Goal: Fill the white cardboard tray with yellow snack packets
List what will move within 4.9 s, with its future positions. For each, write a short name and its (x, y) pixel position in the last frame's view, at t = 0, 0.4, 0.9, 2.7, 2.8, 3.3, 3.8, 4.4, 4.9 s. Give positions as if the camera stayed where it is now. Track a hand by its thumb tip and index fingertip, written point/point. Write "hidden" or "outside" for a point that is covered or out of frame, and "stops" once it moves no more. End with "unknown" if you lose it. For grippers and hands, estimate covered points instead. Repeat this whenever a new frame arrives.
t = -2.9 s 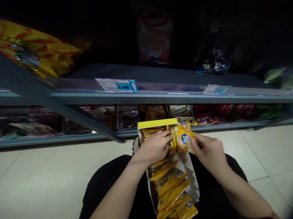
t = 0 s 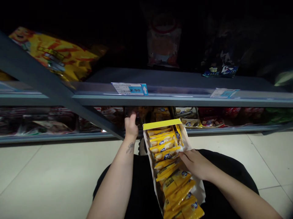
yellow snack packet: hidden hidden hidden hidden hidden hidden hidden (209, 139) (199, 162)
left hand: (136, 111)/(138, 113) (148, 119)/(147, 122) (144, 117)/(145, 116) (173, 165)/(181, 159) (169, 154)/(175, 150) (146, 111)/(154, 110) unknown
right hand: (179, 152)/(179, 162) (178, 143)/(169, 145) (176, 145)/(167, 147) (179, 158)/(178, 161) (178, 156)/(181, 165) (177, 154)/(186, 166) (182, 149)/(184, 155) (206, 142)/(201, 135) (198, 157)/(202, 163)

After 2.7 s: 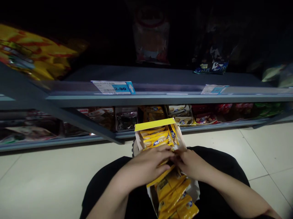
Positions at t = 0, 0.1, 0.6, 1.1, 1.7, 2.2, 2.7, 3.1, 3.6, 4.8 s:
yellow snack packet: hidden hidden hidden hidden (200, 136) (193, 160) (180, 155) (184, 159) stops
yellow snack packet: hidden hidden hidden hidden hidden hidden hidden hidden (148, 114) (166, 145)
left hand: (166, 164)/(174, 158) (161, 154)/(168, 149) (138, 110)/(146, 110) unknown
right hand: (173, 157)/(173, 160) (172, 155)/(175, 163) (170, 153)/(180, 164) (175, 148)/(177, 154) (198, 140)/(194, 132) (191, 155)/(196, 160) (181, 156)/(182, 157) (182, 140)/(181, 138) (180, 141)/(178, 137) (185, 146)/(189, 149)

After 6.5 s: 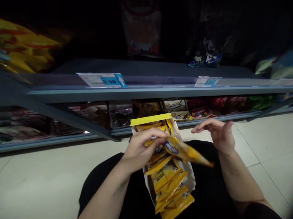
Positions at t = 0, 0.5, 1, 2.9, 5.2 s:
yellow snack packet: (184, 151) (199, 192) (194, 179) hidden hidden
left hand: (166, 138)/(169, 142) (196, 187)/(195, 188) unknown
right hand: (224, 123)/(197, 131) (200, 188)/(195, 181) (198, 186)/(192, 191) (176, 184)/(169, 179) (207, 148)/(213, 142)

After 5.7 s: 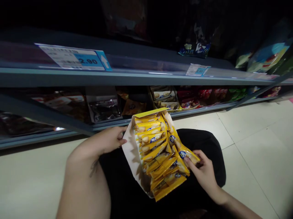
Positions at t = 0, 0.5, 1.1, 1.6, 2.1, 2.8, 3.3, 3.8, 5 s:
white cardboard tray: (155, 153) (155, 153) (156, 154) (157, 153) (159, 154) (164, 148) (165, 150) stops
yellow snack packet: (185, 155) (186, 150) (181, 163) hidden hidden hidden hidden hidden hidden
yellow snack packet: (134, 108) (134, 108) (134, 108) (134, 108) (134, 108) (134, 108) (123, 96) (149, 108) (153, 115)
right hand: (186, 158)/(190, 155) (188, 160)/(195, 165) (186, 165)/(189, 172) (184, 132)/(185, 138) (172, 128)/(172, 136) (176, 130)/(181, 135) (176, 130)/(179, 136) stops

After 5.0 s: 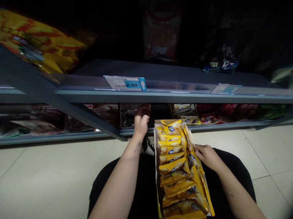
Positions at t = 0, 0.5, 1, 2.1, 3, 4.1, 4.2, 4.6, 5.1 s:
white cardboard tray: (181, 169) (180, 162) (181, 166) (187, 182) (187, 178) (183, 172) (181, 171) (180, 169) (174, 184)
yellow snack packet: hidden hidden (143, 109) (176, 141) (156, 129) (171, 136) stops
right hand: (194, 149)/(196, 155) (194, 148)/(195, 154) (195, 149)/(198, 155) (194, 160)/(192, 159) (198, 147)/(194, 136) (198, 164)/(191, 149) (200, 166)/(191, 152) (200, 179)/(193, 161) (202, 217)/(189, 181)

